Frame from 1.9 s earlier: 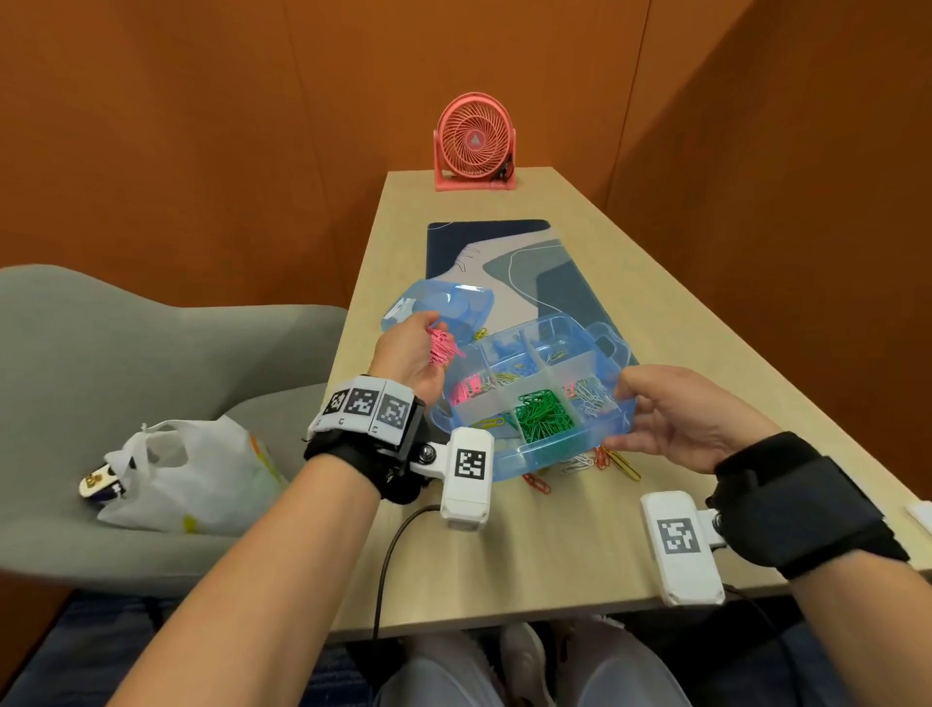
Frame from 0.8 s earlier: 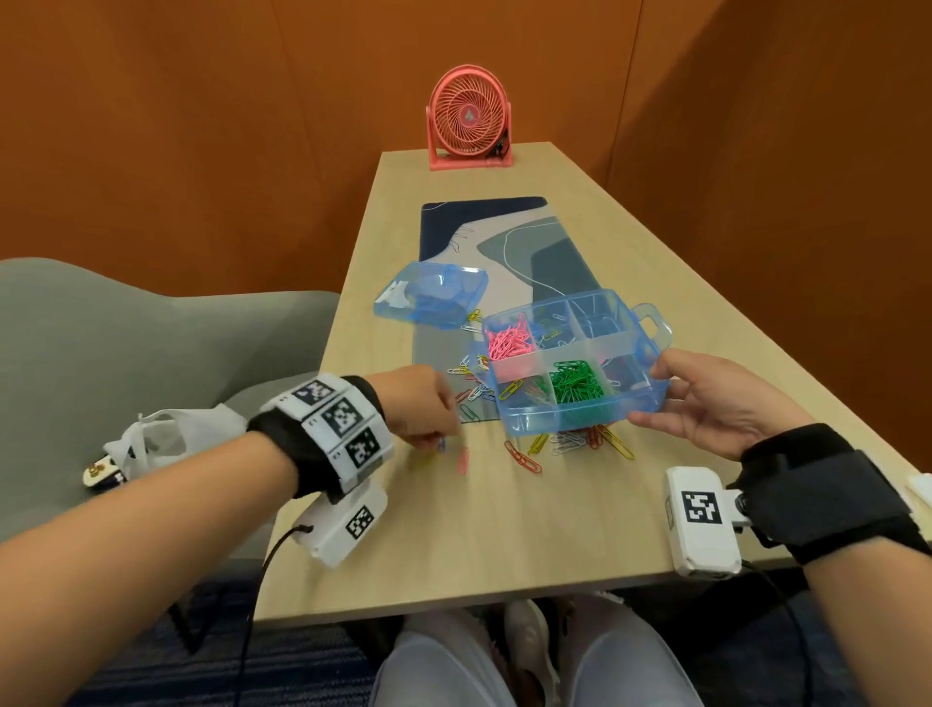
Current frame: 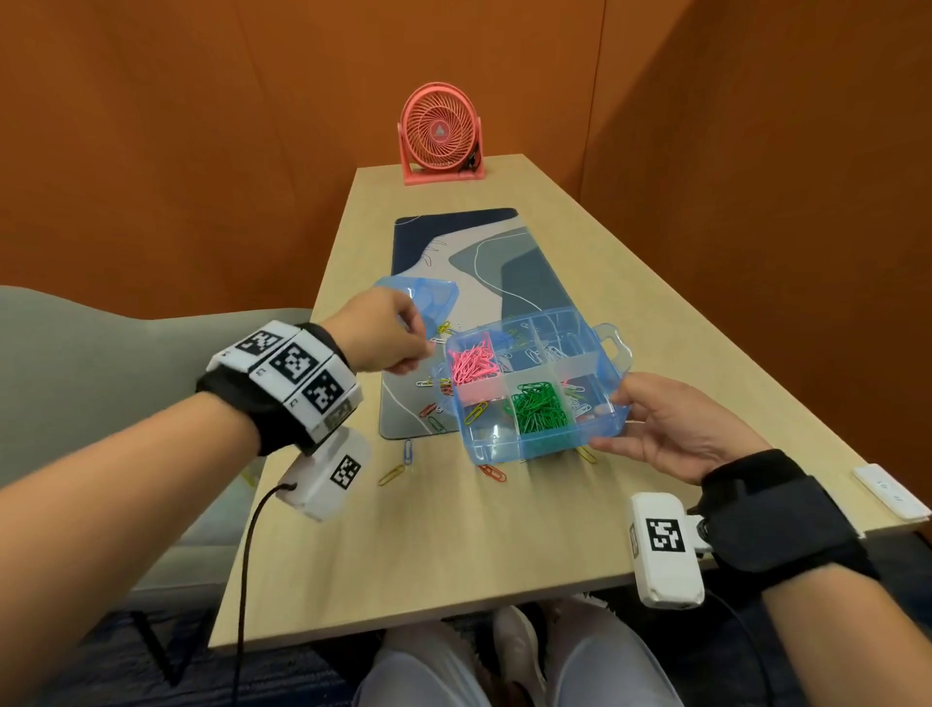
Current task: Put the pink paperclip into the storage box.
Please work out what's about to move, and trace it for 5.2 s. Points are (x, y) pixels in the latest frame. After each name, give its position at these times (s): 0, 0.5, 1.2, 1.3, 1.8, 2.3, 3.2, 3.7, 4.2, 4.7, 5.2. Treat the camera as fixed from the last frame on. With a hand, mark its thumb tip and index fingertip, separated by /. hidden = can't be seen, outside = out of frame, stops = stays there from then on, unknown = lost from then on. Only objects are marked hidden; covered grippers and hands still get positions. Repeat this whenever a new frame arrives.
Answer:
blue compartment storage box: (533, 386) (511, 442) (477, 486) (476, 483) (468, 496) (473, 495) (472, 498) (476, 476) (513, 431) (524, 411) (515, 386)
bunch of pink paperclips: (473, 363) (446, 423) (423, 469) (421, 467) (396, 480) (400, 481) (399, 486) (404, 464) (443, 420) hidden hidden
left hand: (431, 343)/(420, 341) (511, 372)/(513, 378) (499, 411)/(496, 405) (495, 411)/(499, 406) (479, 411)/(481, 414) (491, 416)/(493, 422) (487, 422)/(485, 426) (482, 376)/(480, 378) (430, 398)/(433, 400) (478, 412)/(485, 401) (524, 401)/(532, 349)
right hand: (604, 403)/(580, 385) (579, 441)/(550, 418) (553, 465)/(526, 437) (552, 464)/(527, 437) (552, 467)/(518, 448) (554, 467)/(528, 448) (552, 464)/(525, 446) (561, 456)/(543, 438) (594, 432)/(570, 417) (593, 431)/(574, 411) (577, 414)/(553, 392)

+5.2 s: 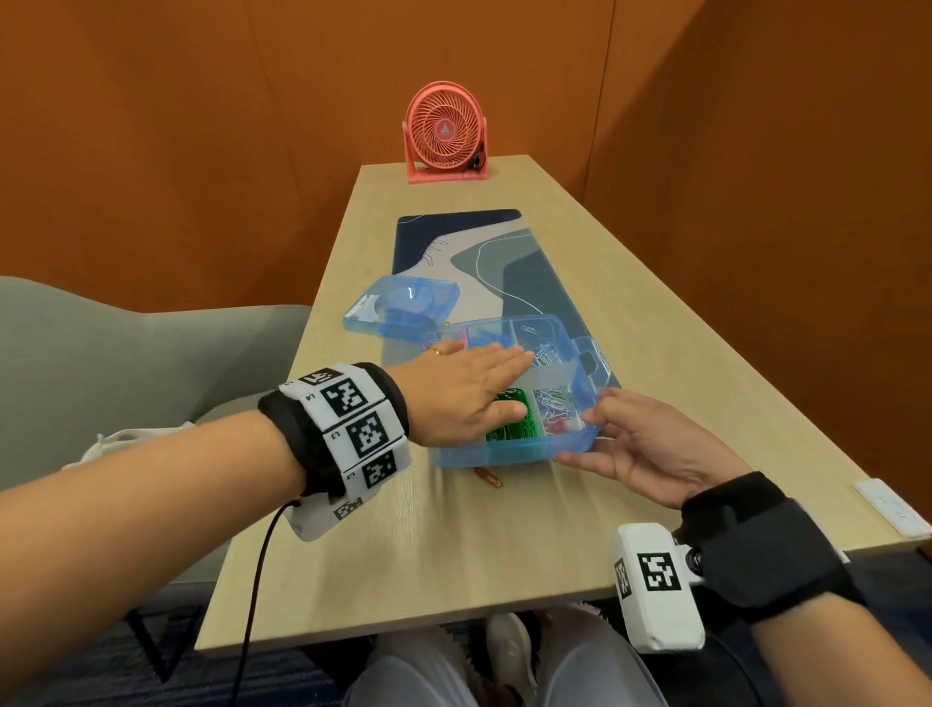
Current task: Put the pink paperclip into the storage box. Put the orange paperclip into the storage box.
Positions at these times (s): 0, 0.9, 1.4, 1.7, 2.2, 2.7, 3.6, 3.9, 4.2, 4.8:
blue compartment storage box: (513, 391) (443, 322) (361, 361) (345, 356) (346, 376) (380, 375) stops
bunch of pink paperclips: hidden (408, 306) (317, 352) (297, 357) (297, 382) (330, 381) stops
yellow paperclip: (385, 477) (386, 474) hidden hidden hidden hidden (411, 449) (402, 444) hidden hidden
large orange paperclip: (488, 477) (488, 477) (488, 477) (488, 477) (488, 477) (488, 477) (482, 456) (505, 425) hidden hidden
left hand: (522, 406)/(531, 353) (379, 496)/(366, 474) (398, 469)/(408, 463) (397, 465)/(404, 464) (398, 465)/(400, 471) (411, 464)/(415, 466) (414, 450)/(428, 433) (405, 428)/(411, 425) (361, 381)/(360, 370) (405, 376)/(417, 373)
right hand: (575, 420)/(552, 397) (497, 339)/(487, 326) (424, 355)/(418, 351) (408, 340)/(416, 338) (422, 354)/(424, 358) (455, 358)/(466, 363) (499, 444)/(502, 445) (522, 423)/(515, 426) (531, 411)/(526, 421) (481, 373)/(479, 378)

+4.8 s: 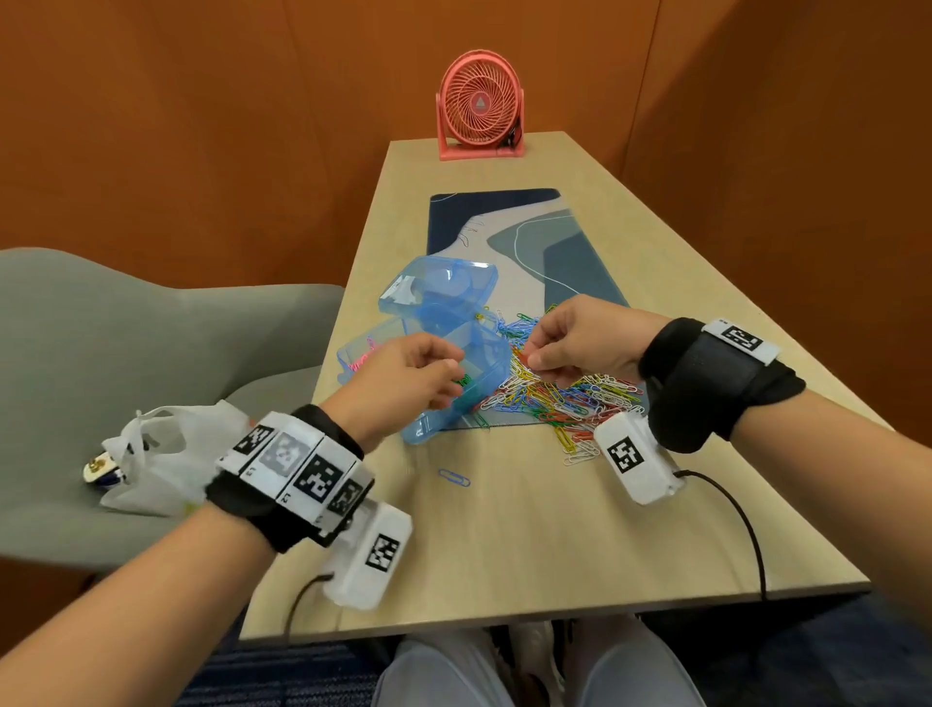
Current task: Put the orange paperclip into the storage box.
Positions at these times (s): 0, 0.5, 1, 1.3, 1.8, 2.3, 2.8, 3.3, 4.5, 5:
bunch of orange paperclips: hidden hidden (483, 430) (493, 436) (506, 438) (525, 428) (540, 435) (541, 435) stops
left hand: (452, 363)/(465, 360) (468, 371)/(509, 378) (491, 407)/(507, 394) (500, 419)/(520, 400) (515, 405)/(535, 398) (514, 397)/(553, 391) (531, 402)/(568, 399) (530, 401)/(562, 399) (544, 400)/(579, 401) (536, 408)/(568, 405)
right hand: (531, 363)/(530, 368) (539, 366)/(537, 369) (583, 425)/(590, 424) (588, 413)/(583, 410) (566, 394)/(573, 398) (565, 410)/(558, 397) (604, 400)/(589, 395) (621, 429)/(626, 431) (600, 405)/(599, 400) (645, 393)/(629, 399)

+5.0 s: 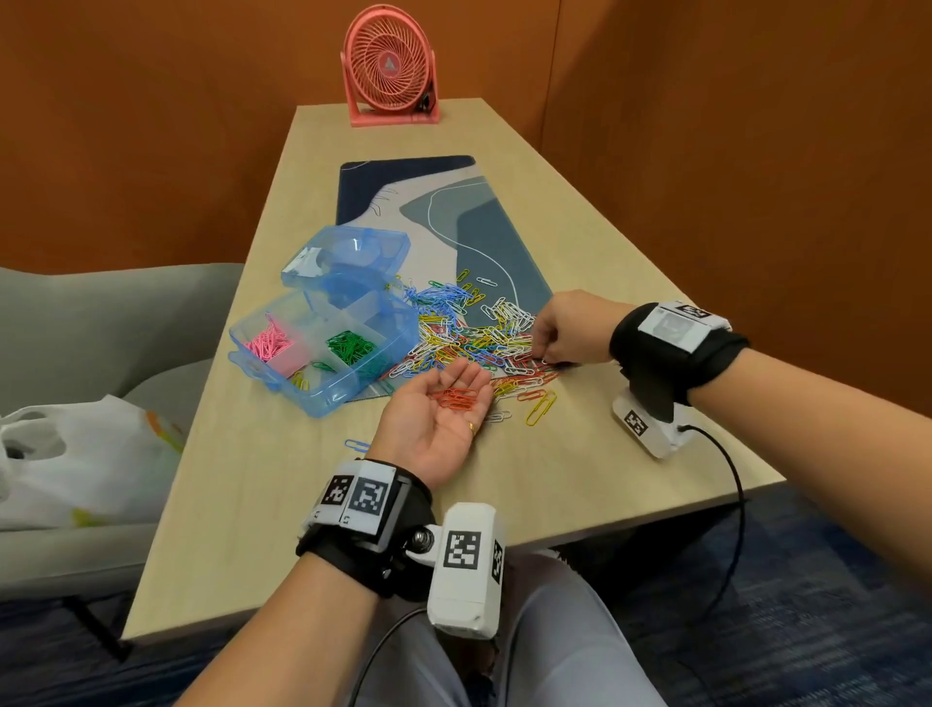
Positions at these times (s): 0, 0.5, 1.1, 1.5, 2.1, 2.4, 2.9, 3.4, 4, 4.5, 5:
bunch of orange paperclips: (454, 398) (455, 397) (456, 397) (455, 396) (473, 399) (477, 399) (470, 400) (460, 397) stops
left hand: (442, 371)/(471, 365) (441, 368)/(472, 363) (440, 369)/(470, 364) (439, 369)/(472, 363) (460, 366)/(497, 363) (463, 372)/(499, 368) (462, 376)/(487, 366) (454, 372)/(480, 364) stops
right hand: (547, 349)/(534, 356) (569, 348)/(556, 354) (576, 361)/(573, 357) (577, 355)/(576, 359) (539, 364)/(526, 366) (556, 330)/(534, 335) (589, 357)/(590, 355) (552, 373)/(536, 365) (557, 375)/(562, 380) (556, 386)/(553, 382) (561, 381)/(553, 381)

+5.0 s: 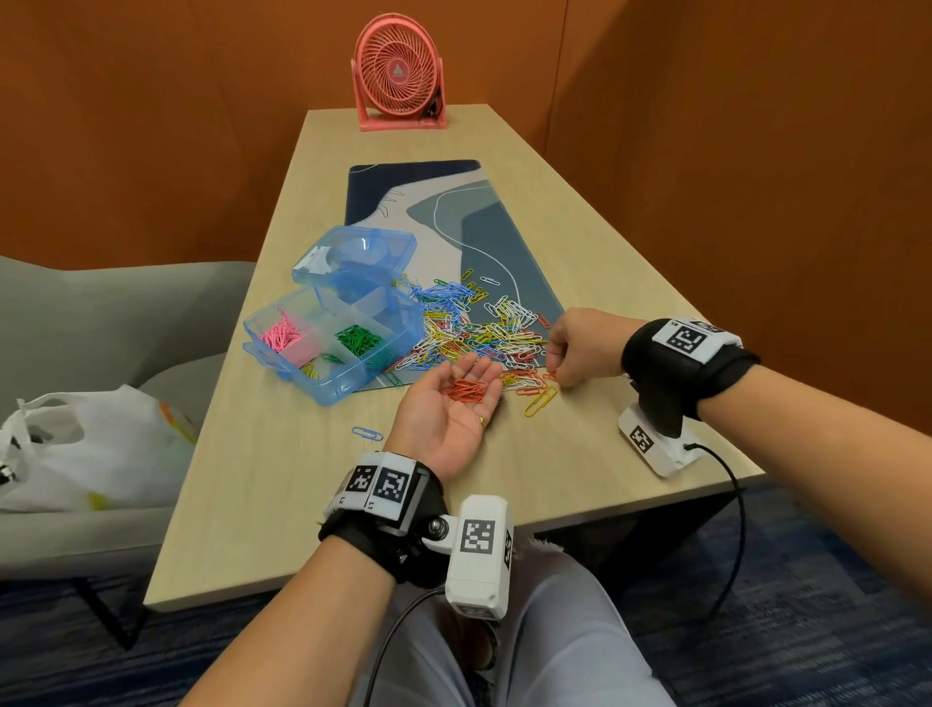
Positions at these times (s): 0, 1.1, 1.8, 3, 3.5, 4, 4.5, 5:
right hand: (560, 376)/(552, 375) (521, 361)/(526, 365) (553, 341)/(536, 339) (539, 355)/(541, 360) (538, 356)/(541, 355) (494, 351)/(483, 348) (536, 373)/(546, 373) (519, 373)/(518, 370)

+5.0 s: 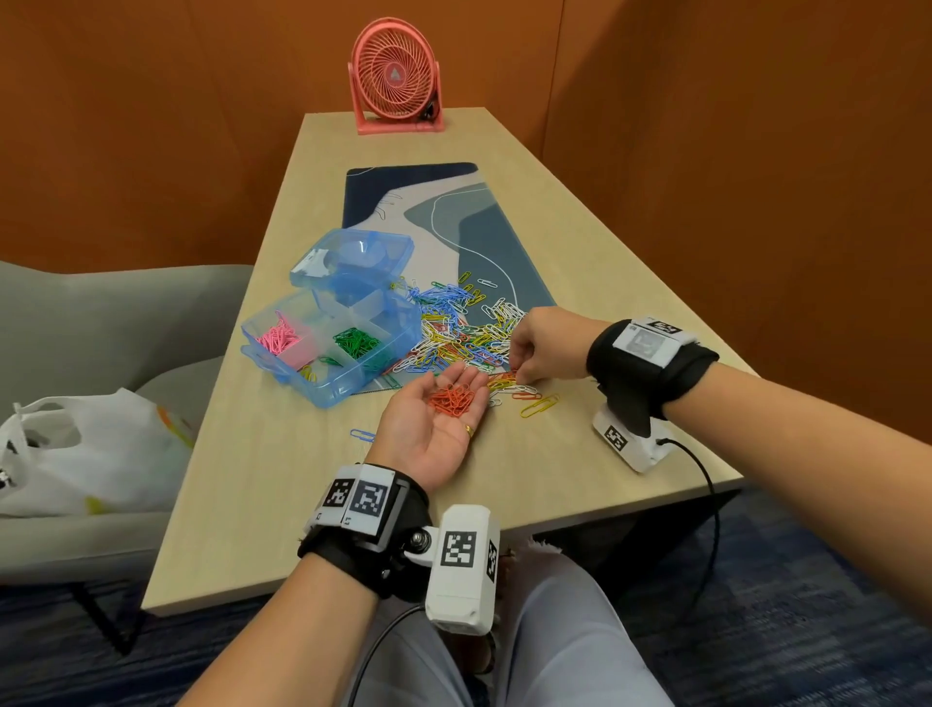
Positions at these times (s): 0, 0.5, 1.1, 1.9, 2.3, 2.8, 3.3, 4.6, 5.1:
bunch of orange paperclips: (450, 399) (451, 399) (449, 399) (441, 399) (441, 399) (441, 399) (442, 400) (402, 366) (394, 356)
left hand: (439, 373)/(472, 367) (437, 374)/(470, 369) (437, 374)/(465, 365) (436, 376)/(454, 366) (435, 376)/(454, 367) (433, 376)/(454, 367) (435, 376)/(455, 367) (392, 348)/(415, 336) (386, 340)/(408, 329)
right hand: (517, 375)/(515, 372) (539, 383)/(531, 383) (489, 346)/(487, 356) (543, 384)/(536, 386) (537, 375)/(529, 378) (537, 353)/(537, 361) (538, 387)/(535, 387) (505, 323)/(477, 329) (485, 333)/(484, 345)

